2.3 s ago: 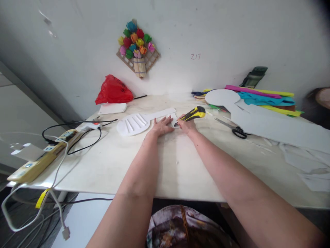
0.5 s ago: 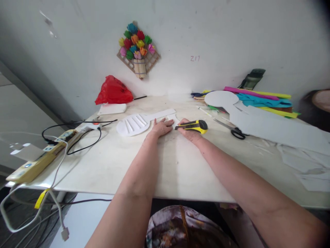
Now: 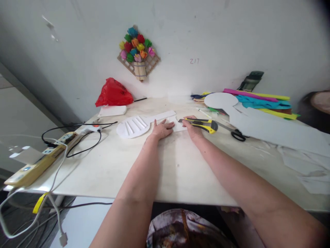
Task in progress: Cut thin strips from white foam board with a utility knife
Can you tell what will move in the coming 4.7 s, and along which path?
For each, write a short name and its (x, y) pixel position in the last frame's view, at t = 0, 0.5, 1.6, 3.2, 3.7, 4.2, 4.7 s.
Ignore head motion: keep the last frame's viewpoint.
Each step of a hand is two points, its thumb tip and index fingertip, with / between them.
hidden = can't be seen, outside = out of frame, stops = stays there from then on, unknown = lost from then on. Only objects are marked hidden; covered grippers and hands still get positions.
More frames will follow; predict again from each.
yellow and black utility knife: (199, 123) (194, 114) (192, 118) (192, 116) (191, 116) stops
left hand: (172, 131)/(176, 126) (172, 131)/(175, 128) (171, 131)/(171, 124) (178, 134)/(173, 124) stops
right hand: (183, 121)/(185, 119) (179, 114)/(181, 112) (178, 117)/(180, 116) (177, 116)/(179, 115) (177, 116)/(178, 115) stops

